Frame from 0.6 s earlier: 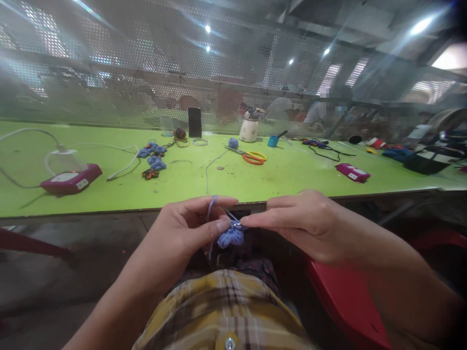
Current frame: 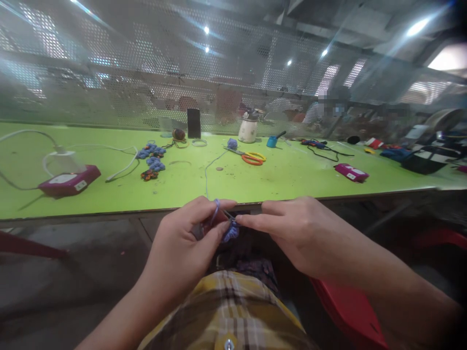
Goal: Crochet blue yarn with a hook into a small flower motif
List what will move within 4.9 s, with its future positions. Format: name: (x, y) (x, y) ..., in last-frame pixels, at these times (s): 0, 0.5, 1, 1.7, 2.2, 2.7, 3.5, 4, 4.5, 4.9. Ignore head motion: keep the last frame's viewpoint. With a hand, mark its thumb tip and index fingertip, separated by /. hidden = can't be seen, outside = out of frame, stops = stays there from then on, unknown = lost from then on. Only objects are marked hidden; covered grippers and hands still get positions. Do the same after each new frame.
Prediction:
blue crochet flower with working yarn: (231, 231) (220, 210) (225, 219) (223, 226) (229, 226) (227, 225) (226, 229) (236, 225) (220, 165) (218, 146)
crochet hook with dark green handle: (235, 220) (241, 215) (230, 214) (241, 224) (243, 216) (241, 217) (250, 225) (253, 215) (232, 158) (227, 139)
left hand: (230, 222)/(238, 208) (222, 212)/(228, 189) (231, 216)/(224, 191) (229, 217)/(218, 212) (230, 221)/(229, 184) (230, 215)/(227, 178) (191, 194)/(188, 178) (145, 185)/(156, 188) (175, 138)/(178, 157) (213, 141)/(211, 144)
right hand: (269, 225)/(237, 225) (238, 220)/(223, 210) (245, 221)/(225, 215) (248, 230)/(226, 223) (244, 223)/(228, 211) (241, 223)/(225, 208) (252, 233)/(238, 219) (259, 222)/(247, 208) (238, 168)/(230, 157) (231, 144)/(223, 138)

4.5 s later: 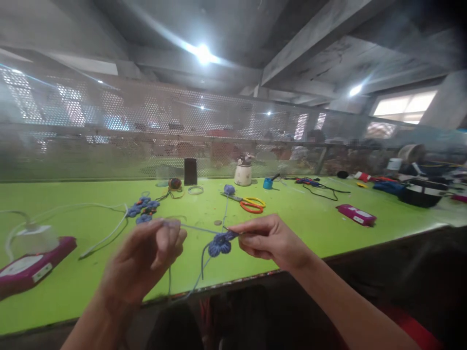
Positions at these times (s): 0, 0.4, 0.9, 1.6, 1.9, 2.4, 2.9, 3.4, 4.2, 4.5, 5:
blue crochet flower with working yarn: (221, 243) (217, 208) (213, 200) (214, 209) (215, 212) (217, 206) (217, 208) (218, 207) (214, 212) stops
crochet hook with dark green handle: (235, 232) (226, 201) (221, 198) (224, 206) (222, 208) (222, 206) (224, 206) (225, 205) (222, 207) (221, 207) (228, 207)
left hand: (169, 216)/(171, 241) (211, 200)/(209, 205) (216, 197)/(215, 190) (219, 206)/(217, 199) (220, 208)/(218, 200) (216, 206)/(218, 195) (218, 203)/(214, 194) (220, 201)/(216, 196) (214, 205)/(216, 197) (215, 203)/(215, 198) (215, 201)/(214, 197)
right hand: (243, 245)/(232, 231) (231, 206)/(221, 200) (221, 202)/(214, 199) (223, 207)/(216, 205) (221, 210)/(214, 207) (220, 205)/(216, 204) (223, 207)/(218, 202) (224, 207)/(219, 204) (220, 208)/(216, 209) (221, 209)/(215, 208) (226, 208)/(220, 206)

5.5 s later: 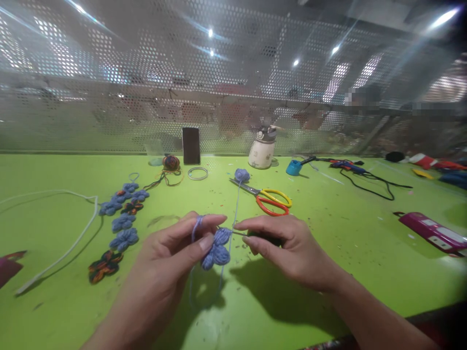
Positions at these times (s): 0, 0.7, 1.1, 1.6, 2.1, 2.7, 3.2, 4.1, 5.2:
blue crochet flower with working yarn: (217, 249) (221, 248) (225, 245) (229, 253) (228, 235) (222, 241) (219, 247) (225, 258) (217, 239)
crochet hook with dark green handle: (244, 234) (244, 237) (238, 232) (237, 236) (235, 226) (236, 231) (241, 238) (233, 251) (229, 235)
left hand: (221, 237)/(218, 222) (220, 237)/(216, 235) (225, 236)/(214, 208) (229, 242)/(211, 195) (226, 235)/(225, 206) (221, 235)/(221, 212) (221, 237)/(222, 220) (231, 246)/(235, 231) (222, 236)/(219, 210)
right hand: (245, 240)/(232, 233) (241, 247)/(230, 238) (239, 239)/(226, 222) (238, 243)/(222, 232) (233, 231)/(222, 212) (237, 239)/(222, 224) (243, 245)/(224, 237) (262, 249)/(228, 252) (237, 241)/(218, 231)

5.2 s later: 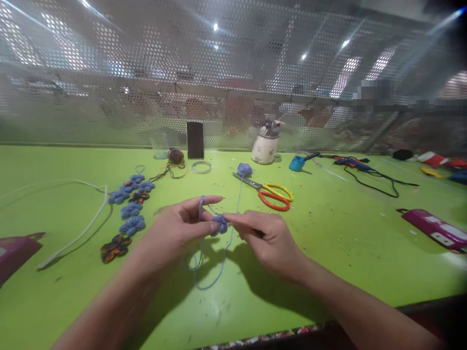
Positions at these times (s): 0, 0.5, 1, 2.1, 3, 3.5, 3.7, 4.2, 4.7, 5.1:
blue crochet flower with working yarn: (220, 226) (216, 231) (226, 230) (224, 229) (220, 231) (221, 233) (220, 233) (224, 237) (223, 240) (226, 228)
crochet hook with dark green handle: (231, 223) (229, 230) (241, 222) (233, 230) (246, 220) (251, 222) (251, 223) (240, 225) (234, 229) (231, 215)
left hand: (224, 222)/(222, 200) (218, 225)/(217, 220) (225, 226)/(224, 197) (225, 228)/(231, 198) (228, 220)/(220, 198) (228, 221)/(220, 201) (227, 221)/(221, 203) (229, 226)/(218, 224) (230, 227)/(210, 178) (233, 226)/(208, 178)
right hand: (239, 228)/(220, 219) (247, 237)/(220, 229) (239, 231)/(224, 219) (228, 234)/(220, 226) (243, 226)/(231, 203) (250, 228)/(235, 203) (248, 231)/(233, 205) (241, 234)/(226, 211) (231, 234)/(219, 224) (231, 220)/(227, 215)

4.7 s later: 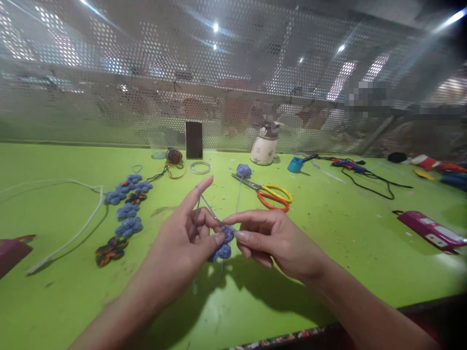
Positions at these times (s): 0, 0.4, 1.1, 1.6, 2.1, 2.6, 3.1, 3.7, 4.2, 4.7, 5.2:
blue crochet flower with working yarn: (223, 243) (227, 230) (219, 238) (219, 237) (219, 238) (212, 238) (224, 229) (220, 244) (219, 247) (224, 247) (227, 240)
crochet hook with dark green handle: (235, 231) (232, 217) (239, 225) (244, 225) (251, 224) (254, 226) (253, 225) (255, 230) (256, 234) (251, 231) (237, 227)
left hand: (231, 230)/(210, 179) (234, 228)/(208, 179) (228, 222)/(205, 180) (227, 223)/(206, 180) (227, 224)/(205, 180) (218, 221)/(217, 200) (237, 232)/(205, 180) (232, 240)/(210, 186) (226, 237)/(222, 192) (234, 238)/(224, 189) (232, 238)/(213, 179)
right hand: (232, 236)/(219, 226) (232, 223)/(228, 217) (234, 231)/(227, 218) (239, 230)/(231, 217) (245, 228)/(235, 213) (249, 229)/(235, 214) (249, 230)/(236, 215) (251, 234)/(236, 217) (254, 244)/(237, 223) (247, 239)/(231, 223) (238, 235)/(224, 224)

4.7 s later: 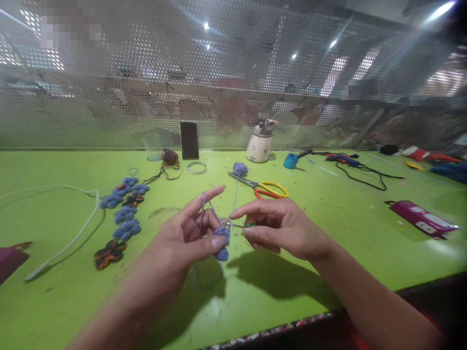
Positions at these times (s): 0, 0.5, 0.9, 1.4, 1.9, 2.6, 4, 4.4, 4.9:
blue crochet flower with working yarn: (221, 243) (223, 236) (236, 234) (238, 236) (233, 239) (226, 233) (226, 239) (225, 234) (227, 234)
crochet hook with dark green handle: (247, 227) (233, 223) (244, 207) (240, 211) (239, 216) (239, 223) (248, 232) (250, 234) (246, 231)
left hand: (230, 233)/(220, 187) (228, 234)/(208, 178) (205, 206)/(201, 192) (202, 200)/(211, 183) (216, 212)/(220, 215) (233, 237)/(228, 197) (232, 244)/(233, 200) (229, 237)/(230, 197) (232, 240)/(230, 197)
right hand: (242, 234)/(227, 220) (233, 231)/(220, 221) (240, 220)/(241, 224) (242, 220)/(245, 222) (237, 225)/(239, 226) (237, 228)/(237, 231) (230, 217)/(233, 224) (232, 216)/(232, 220) (229, 214)/(230, 219)

